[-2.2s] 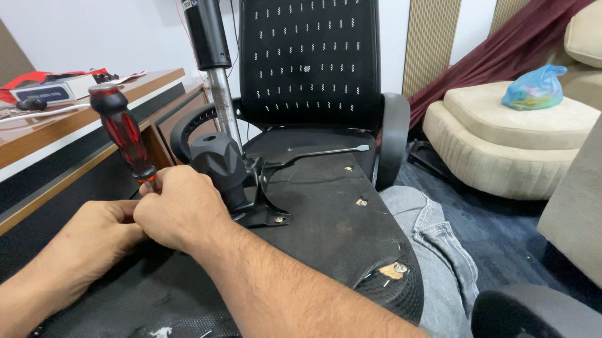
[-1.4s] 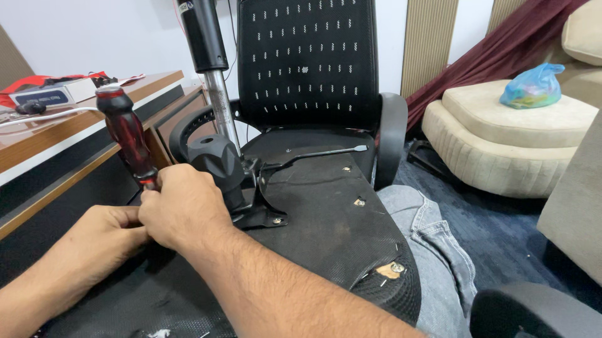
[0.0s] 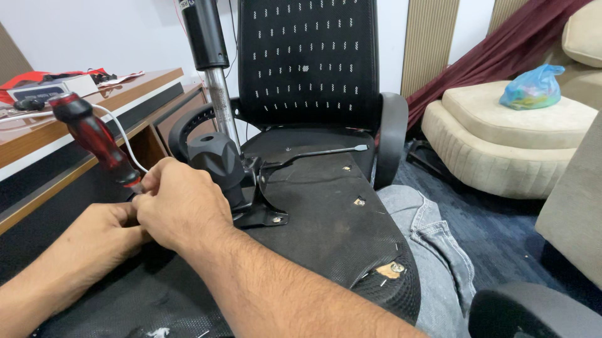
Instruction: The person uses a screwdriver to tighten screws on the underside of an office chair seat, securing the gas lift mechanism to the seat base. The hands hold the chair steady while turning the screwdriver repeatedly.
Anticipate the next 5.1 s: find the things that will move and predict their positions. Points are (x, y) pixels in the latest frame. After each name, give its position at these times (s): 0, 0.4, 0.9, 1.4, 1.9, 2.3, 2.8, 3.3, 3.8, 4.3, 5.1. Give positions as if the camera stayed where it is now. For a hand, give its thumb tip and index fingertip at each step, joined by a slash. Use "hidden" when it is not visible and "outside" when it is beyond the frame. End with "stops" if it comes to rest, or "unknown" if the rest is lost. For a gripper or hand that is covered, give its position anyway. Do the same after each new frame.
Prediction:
red and black screwdriver: (105, 150) (115, 150) (121, 145) (135, 141) (140, 142) (126, 144) (143, 142) (149, 147) (150, 139) (133, 142) (149, 139)
left hand: (152, 232)/(160, 232) (146, 236)/(156, 238) (150, 234)/(161, 238) (161, 228)/(171, 227) (155, 231)/(157, 240) (155, 225)/(154, 234) (156, 224)/(163, 232) (165, 219)/(163, 230) (143, 229)/(163, 231) (161, 222)/(159, 234) (159, 225)/(160, 235)
right hand: (140, 203)/(151, 190) (144, 203)/(142, 193) (142, 199)/(151, 172) (148, 190)/(166, 175) (137, 176)/(152, 168) (111, 175)/(151, 166) (134, 159)/(166, 141) (120, 161)/(163, 140) (146, 155)/(167, 125) (118, 161)/(143, 128) (143, 162)/(163, 133)

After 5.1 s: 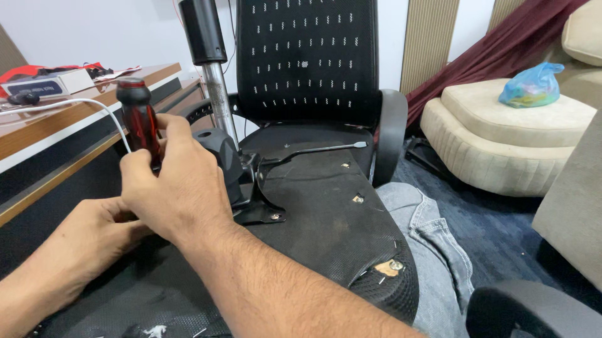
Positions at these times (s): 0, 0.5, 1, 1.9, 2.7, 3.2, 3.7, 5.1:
red and black screwdriver: (144, 134) (138, 133) (111, 143) (130, 140) (114, 143) (112, 141) (142, 136) (132, 137)
right hand: (138, 158)/(159, 129) (136, 155)/(164, 132) (107, 178)/(135, 155) (124, 177)/(140, 161) (106, 177)/(138, 158) (106, 173)/(138, 158) (127, 163)/(152, 136) (123, 160)/(151, 139)

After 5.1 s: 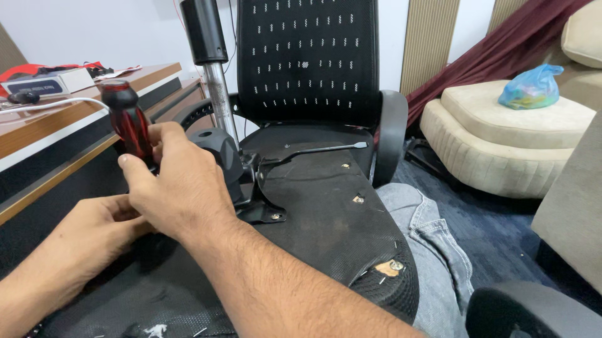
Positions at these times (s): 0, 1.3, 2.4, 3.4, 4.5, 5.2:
red and black screwdriver: (134, 137) (141, 138) (120, 144) (140, 136) (129, 137) (142, 140)
left hand: (157, 217)/(157, 225) (156, 218)/(161, 227) (144, 221)/(140, 239) (160, 220)/(166, 226) (152, 221)/(157, 228) (156, 222)/(160, 229)
right hand: (126, 160)/(153, 139) (131, 156)/(165, 145) (117, 178)/(132, 155) (131, 162)/(162, 149) (118, 158)/(155, 149) (115, 156)/(159, 152)

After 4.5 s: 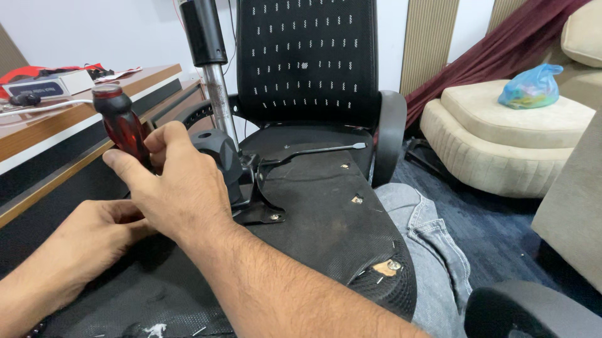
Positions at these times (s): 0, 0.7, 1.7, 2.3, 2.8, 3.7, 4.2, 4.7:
red and black screwdriver: (128, 140) (141, 143) (151, 136) (114, 143) (119, 148) (142, 143) (128, 145) (130, 141)
left hand: (152, 223)/(157, 230) (156, 224)/(159, 230) (159, 220)/(160, 228) (150, 219)/(147, 232) (153, 221)/(151, 237) (151, 222)/(148, 240) (156, 219)/(154, 233) (155, 223)/(157, 232)
right hand: (117, 161)/(154, 152) (114, 160)/(158, 155) (145, 152)/(170, 130) (110, 174)/(134, 155) (110, 177)/(146, 149) (126, 167)/(151, 148) (114, 171)/(154, 155) (116, 165)/(146, 150)

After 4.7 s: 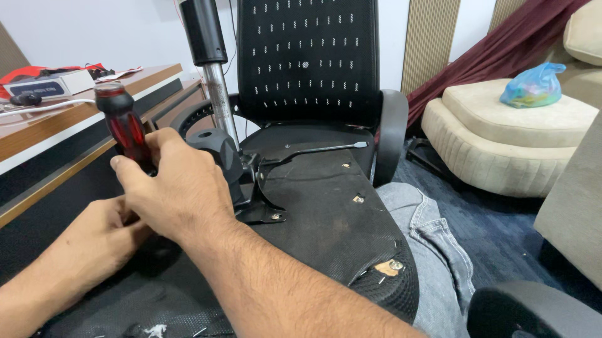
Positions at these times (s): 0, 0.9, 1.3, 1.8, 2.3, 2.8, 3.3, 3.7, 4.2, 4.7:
red and black screwdriver: (131, 140) (139, 144) (141, 137) (145, 138) (148, 134) (149, 134) (139, 133) (138, 138) (128, 137) (126, 140)
left hand: (156, 223)/(158, 232) (152, 217)/(154, 227) (164, 209)/(164, 226) (160, 211)/(162, 219) (152, 213)/(156, 227) (157, 214)/(161, 223) (159, 216)/(165, 225) (156, 214)/(165, 222) (154, 218)/(157, 224) (156, 218)/(157, 224)
right hand: (116, 164)/(147, 149) (114, 163)/(158, 153) (126, 153)/(157, 136) (121, 153)/(161, 146) (144, 152)/(167, 118) (144, 147)/(177, 107) (129, 147)/(152, 127) (120, 152)/(160, 147) (117, 152)/(144, 141) (111, 160)/(151, 142)

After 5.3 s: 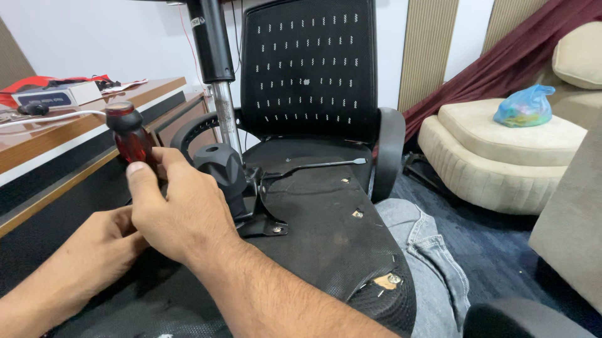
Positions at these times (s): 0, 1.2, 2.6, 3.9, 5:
red and black screwdriver: (137, 155) (146, 152) (147, 148) (118, 162) (148, 156)
left hand: (157, 232)/(162, 235) (158, 227)/(165, 234) (153, 236)/(155, 241) (143, 239)/(148, 249) (172, 219)/(175, 230)
right hand: (132, 166)/(152, 154) (142, 169)/(167, 143) (129, 174)/(151, 155) (107, 188)/(141, 174) (124, 173)/(165, 164)

